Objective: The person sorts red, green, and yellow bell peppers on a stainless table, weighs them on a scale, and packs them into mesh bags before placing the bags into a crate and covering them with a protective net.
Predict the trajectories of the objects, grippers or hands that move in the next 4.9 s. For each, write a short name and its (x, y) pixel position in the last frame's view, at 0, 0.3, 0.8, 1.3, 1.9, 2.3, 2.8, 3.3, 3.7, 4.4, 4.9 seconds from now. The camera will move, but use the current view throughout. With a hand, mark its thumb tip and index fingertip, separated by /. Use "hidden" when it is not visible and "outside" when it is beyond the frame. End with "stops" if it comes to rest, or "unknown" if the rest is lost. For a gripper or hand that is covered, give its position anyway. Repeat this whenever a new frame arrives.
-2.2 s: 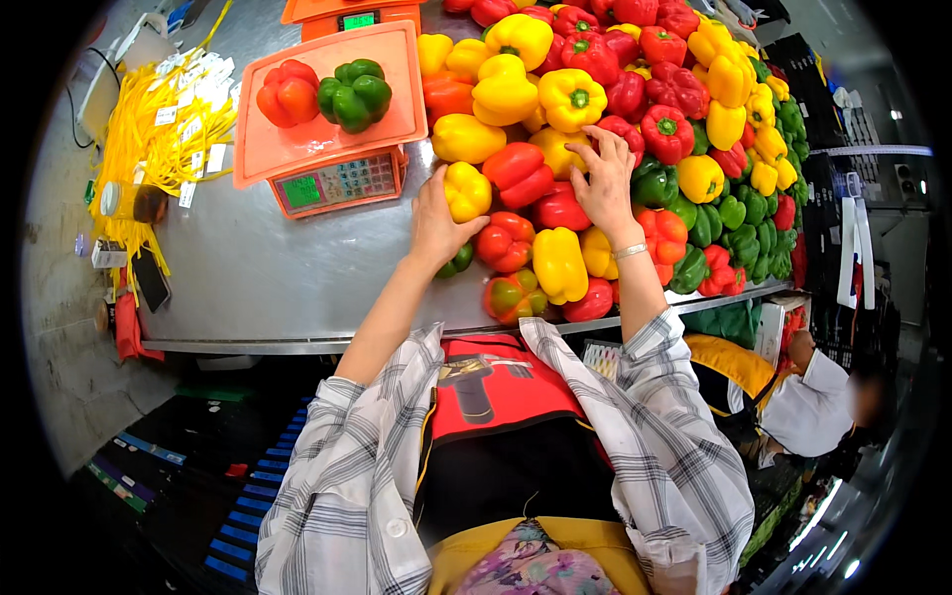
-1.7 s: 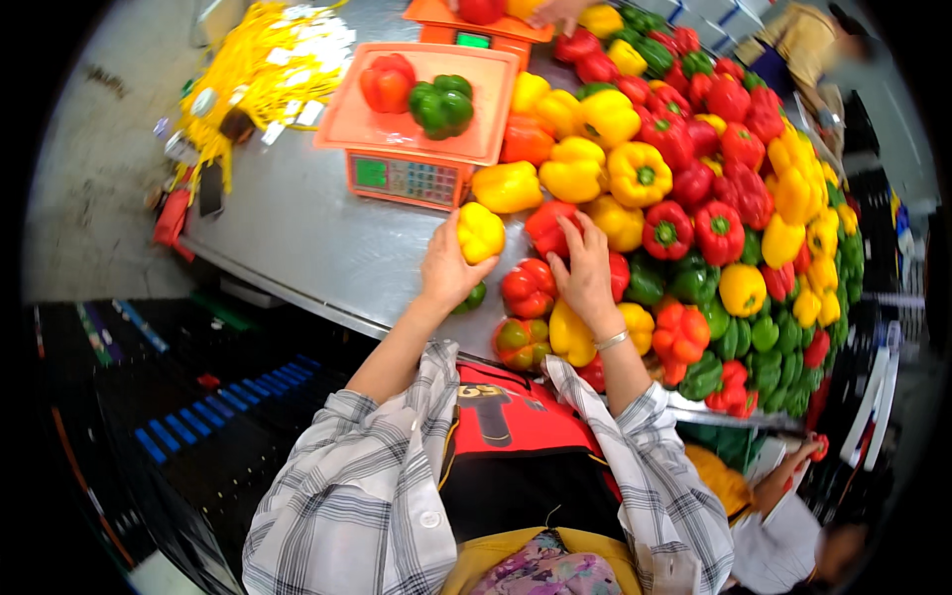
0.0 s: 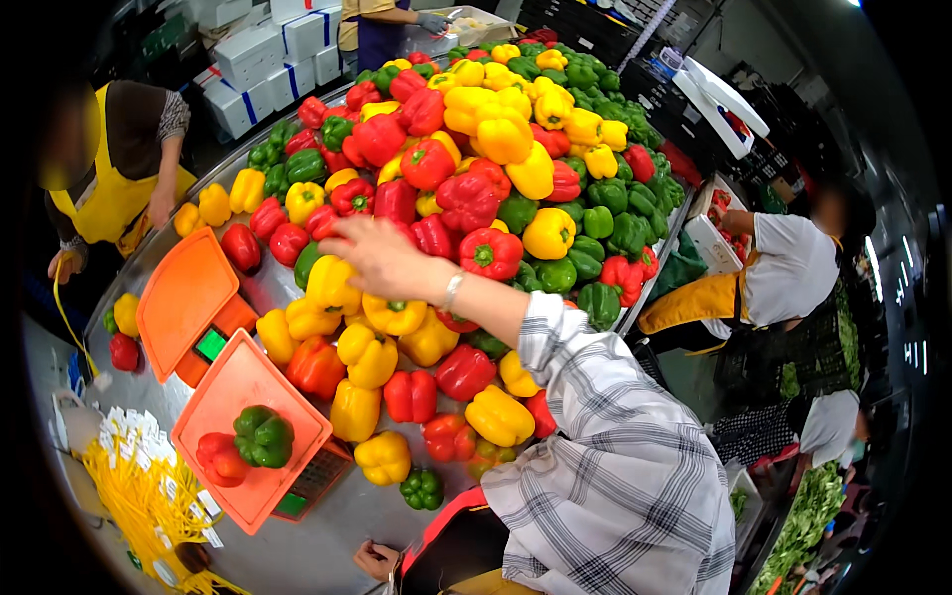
yellow bell pepper: (599, 161) (599, 161) (599, 161) (602, 150) (445, 347) (432, 390) (459, 426) (378, 554) (352, 551) (366, 519) (390, 488)
yellow bell pepper: hidden (530, 102) (530, 102) (530, 102) (530, 102) (506, 107) (522, 248) (294, 491) (263, 494) (263, 486) (263, 486)
left hand: (369, 547)/(367, 543) (359, 538)/(355, 535) (359, 544)/(349, 545) (352, 549)/(344, 548) (467, 364)/(420, 320) (451, 414)/(391, 390) (463, 450)/(419, 416) (391, 539)/(362, 544) (366, 538)/(338, 545) (390, 511)/(347, 511) (419, 487)/(374, 477)
right hand: (357, 282)/(329, 245) (485, 159)/(505, 109) (581, 168)/(588, 141) (588, 156)/(596, 141) (490, 203)/(460, 187) (495, 99)/(518, 89) (557, 256)/(488, 208) (309, 502)/(264, 465) (293, 506)/(252, 483) (398, 504)/(360, 501) (423, 482)/(388, 467)

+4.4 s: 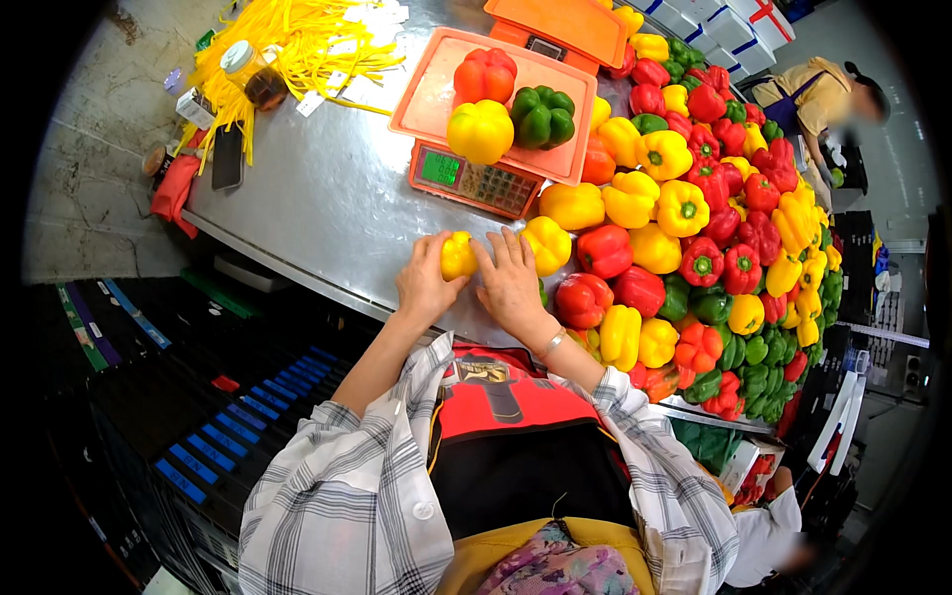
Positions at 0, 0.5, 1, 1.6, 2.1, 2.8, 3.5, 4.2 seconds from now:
yellow bell pepper: (457, 256) (507, 268) (496, 256) (495, 237) (498, 260) (531, 165) (520, 137) (520, 137)
yellow bell pepper: (480, 131) (480, 131) (480, 131) (480, 131) (480, 131) (479, 125) (496, 266) (506, 247)
yellow mesh bag with white label: hidden hidden hidden (382, 215) (446, 201) (436, 259) (436, 259) (466, 189)
left hand: (465, 279)/(446, 234) (505, 297)/(500, 249) (401, 198)/(403, 177) (427, 280)/(427, 288) (429, 219)/(428, 210) (489, 147)/(454, 96) (498, 292)/(476, 240) (455, 210)/(447, 212)
right hand: (485, 283)/(479, 242) (517, 298)/(525, 258) (514, 279)/(515, 243) (431, 290)/(424, 236) (484, 290)/(486, 255) (525, 191)/(546, 138) (497, 266)/(507, 234) (485, 220)/(480, 203)

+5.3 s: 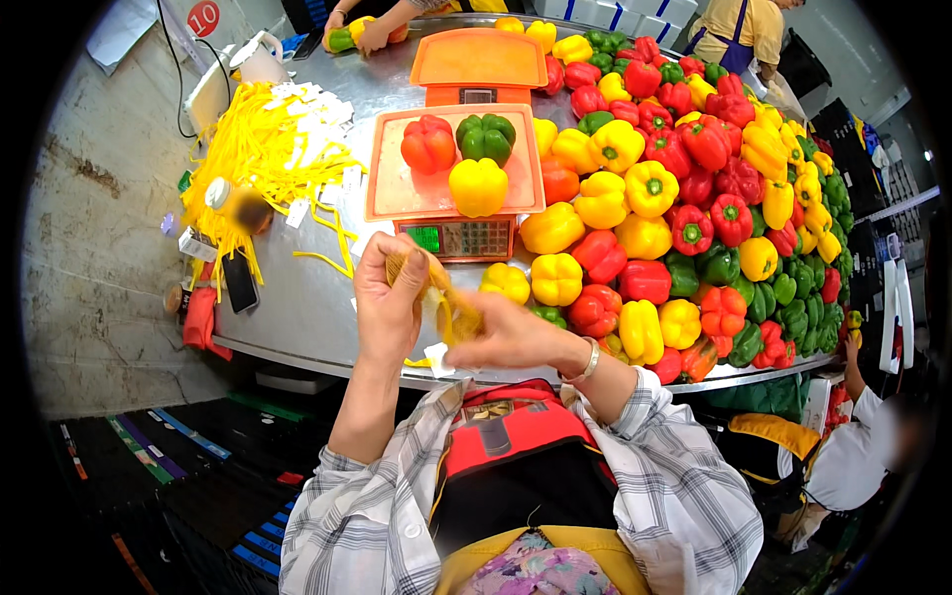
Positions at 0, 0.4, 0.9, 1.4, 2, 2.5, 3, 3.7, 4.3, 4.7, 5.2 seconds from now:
orange-red bell pepper: (428, 144) (428, 144) (428, 144) (428, 144) (428, 144) (428, 144) (436, 165) (476, 167) (487, 201) (483, 94) (505, 120)
large green bell pepper: (485, 138) (485, 138) (485, 138) (485, 138) (485, 138) (485, 138) (485, 138) (485, 138) (485, 138) (483, 161) (487, 175)
yellow bell pepper: (478, 186) (478, 186) (478, 186) (478, 186) (478, 186) (478, 186) (478, 186) (478, 201) (483, 235) (481, 132) (486, 157)
yellow mesh bag with white label: (434, 290) (481, 272) (478, 262) (475, 266) (492, 257) (439, 149) (408, 133) (459, 145) (471, 165) (473, 85) (486, 104)
left hand: (420, 256)/(415, 262) (446, 282)/(455, 281) (455, 278)/(459, 274) (454, 265)/(469, 247) (461, 291)/(479, 285) (422, 191)/(443, 185) (403, 169)/(406, 170) (435, 166)/(448, 159) (449, 183)/(449, 186) (451, 106)/(454, 110) (441, 148)/(450, 152)
right hand: (449, 328)/(449, 320) (521, 235)/(500, 261) (526, 235)/(512, 244) (512, 237)/(493, 238) (538, 218)/(517, 208) (476, 142)/(474, 147) (448, 126)/(446, 120) (510, 144)/(502, 153) (517, 186)/(511, 175) (519, 100)/(514, 107) (522, 136)/(517, 140)

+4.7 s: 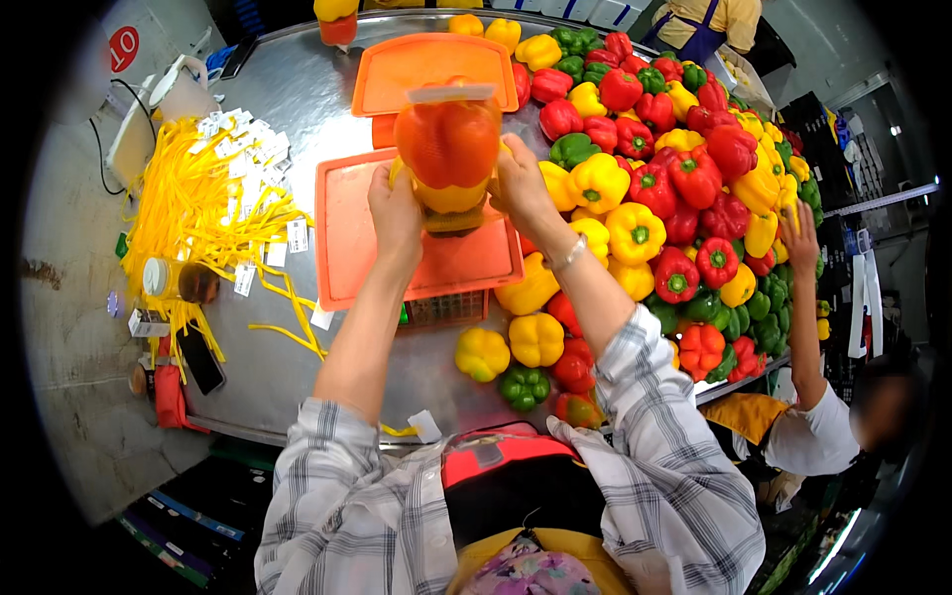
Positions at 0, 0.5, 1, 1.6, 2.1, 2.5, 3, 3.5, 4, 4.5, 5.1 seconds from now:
orange-red bell pepper: (448, 137) (473, 160) (539, 289) (443, 518) (437, 482) (441, 484) (431, 483) (443, 489) (453, 453) (562, 444) (536, 544)
large green bell pepper: (452, 222) (455, 232) (435, 208) (401, 456) (420, 438) (419, 443) (437, 446) (443, 450) (433, 419) (491, 510) (396, 468)
yellow bell pepper: (449, 193) (454, 211) (469, 244) (439, 533) (436, 485) (438, 493) (442, 480) (447, 468) (450, 457) (541, 465) (489, 540)
yellow mesh bag with white label: (448, 167) (466, 186) (492, 256) (415, 492) (420, 456) (417, 448) (435, 448) (439, 449) (440, 429) (521, 506) (460, 511)
left hand: (409, 157)/(413, 160) (399, 199)/(409, 202) (378, 187)/(388, 190) (374, 487)/(369, 479) (411, 440)/(404, 433) (395, 438)/(381, 448) (452, 435)/(410, 376) (432, 406)/(433, 399) (427, 410)/(425, 403) (472, 575)/(457, 578) (317, 481)/(337, 469)
right hand: (493, 144)/(486, 151) (495, 183)/(488, 187) (485, 162)/(475, 164) (419, 433)/(414, 418) (419, 432)/(405, 434) (419, 451)/(378, 396) (399, 415)/(399, 428) (447, 317)/(427, 346) (462, 394)/(459, 383) (487, 583)/outside (348, 434)/(337, 417)

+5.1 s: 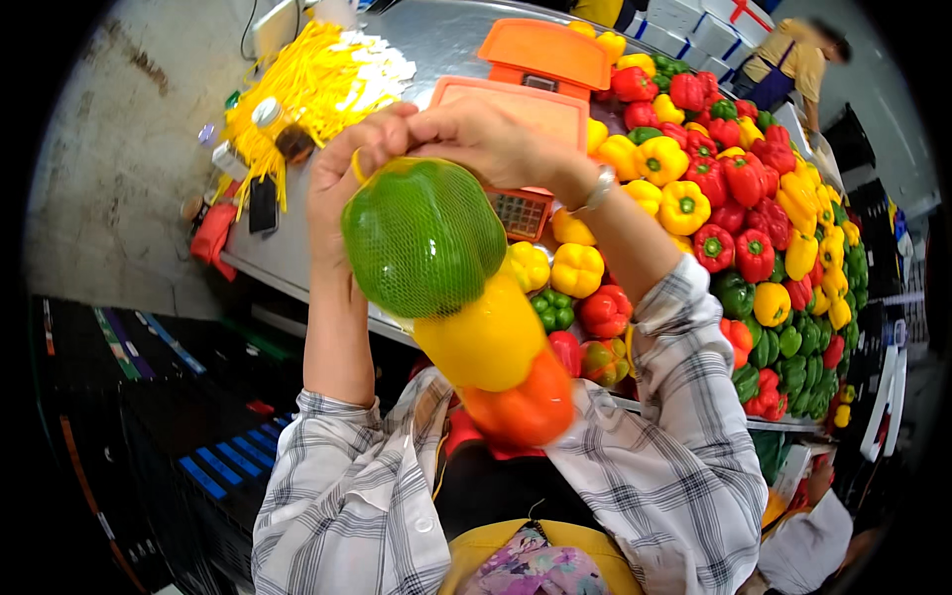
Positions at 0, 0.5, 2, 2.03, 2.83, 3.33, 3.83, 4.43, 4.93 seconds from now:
orange-red bell pepper: (521, 402) hidden (459, 303) (458, 303) (472, 310) (465, 308) (469, 296) (515, 327) hidden
large green bell pepper: (424, 238) (442, 241) (453, 262) (453, 262) (476, 268) (472, 268) (476, 257) (431, 232) (788, 438)
yellow bell pepper: (479, 335) hidden (455, 293) (455, 294) (474, 298) (469, 297) (467, 288) (494, 302) hidden
yellow mesh bag with white label: (461, 305) (437, 238) (455, 267) (455, 267) (475, 273) (470, 272) (479, 253) (447, 256) (792, 468)
left hand: (376, 144)/(390, 165) (432, 216)/(432, 216) (456, 236)/(453, 229) (458, 238)/(454, 232) (470, 241)/(462, 239) (459, 237)/(459, 236) (463, 235)/(470, 228) (429, 170)/(422, 143) (825, 344)/(818, 320)
right hand: (411, 163)/(407, 156) (454, 199)/(461, 186) (470, 229)/(476, 222) (471, 228)/(476, 220) (478, 231)/(482, 234) (475, 234)/(479, 227) (501, 194)/(489, 195) (494, 143)/(484, 138) (751, 427)/(808, 433)

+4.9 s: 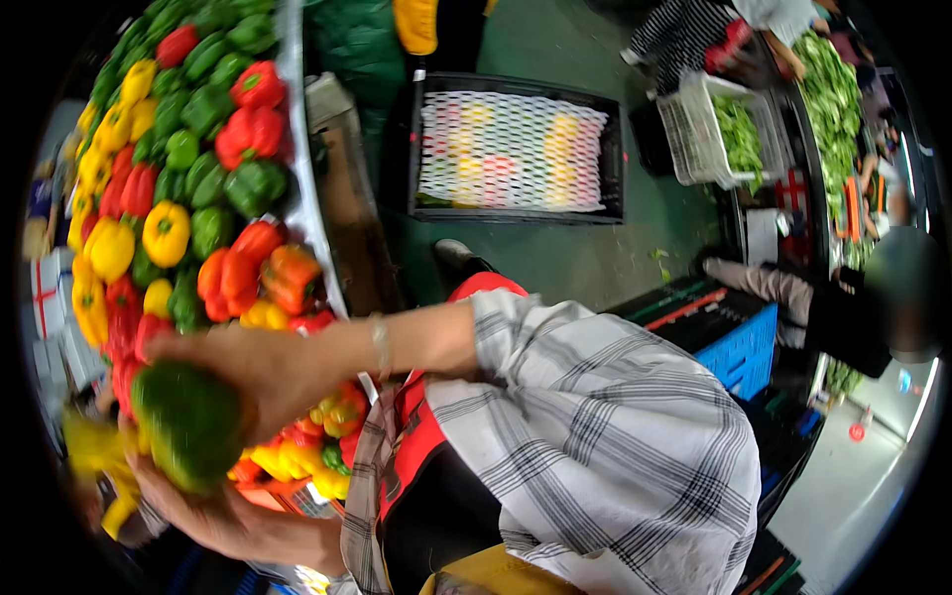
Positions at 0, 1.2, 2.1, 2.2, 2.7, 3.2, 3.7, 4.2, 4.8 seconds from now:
large green bell pepper: (189, 422) (546, 187) hidden hidden hidden hidden hidden hidden hidden
yellow bell pepper: hidden hidden (333, 474) (332, 471) (327, 534) (296, 541) (299, 550) stops
yellow mesh bag with white label: (189, 422) (568, 186) hidden hidden hidden hidden hidden hidden hidden
deep red bell pepper: (364, 447) (364, 447) (364, 447) (364, 447) (370, 457) (264, 524) (274, 526) stops
left hand: (135, 464)/(124, 419) (418, 237)/(422, 233) (351, 466)/(352, 480) (335, 461)/(334, 481) (332, 552)/(321, 530) (296, 533)/(293, 550) (317, 532)/(314, 532) (368, 432)/(331, 446) (366, 439)/(337, 456)
right hand: (241, 457)/(148, 362) (498, 225)/(487, 216) (307, 391)/(291, 397) (321, 411)/(305, 420) (389, 452)/(355, 466) (279, 531)/(245, 531) (264, 500)/(251, 508) (369, 392)/(335, 416) (364, 431)/(345, 446)

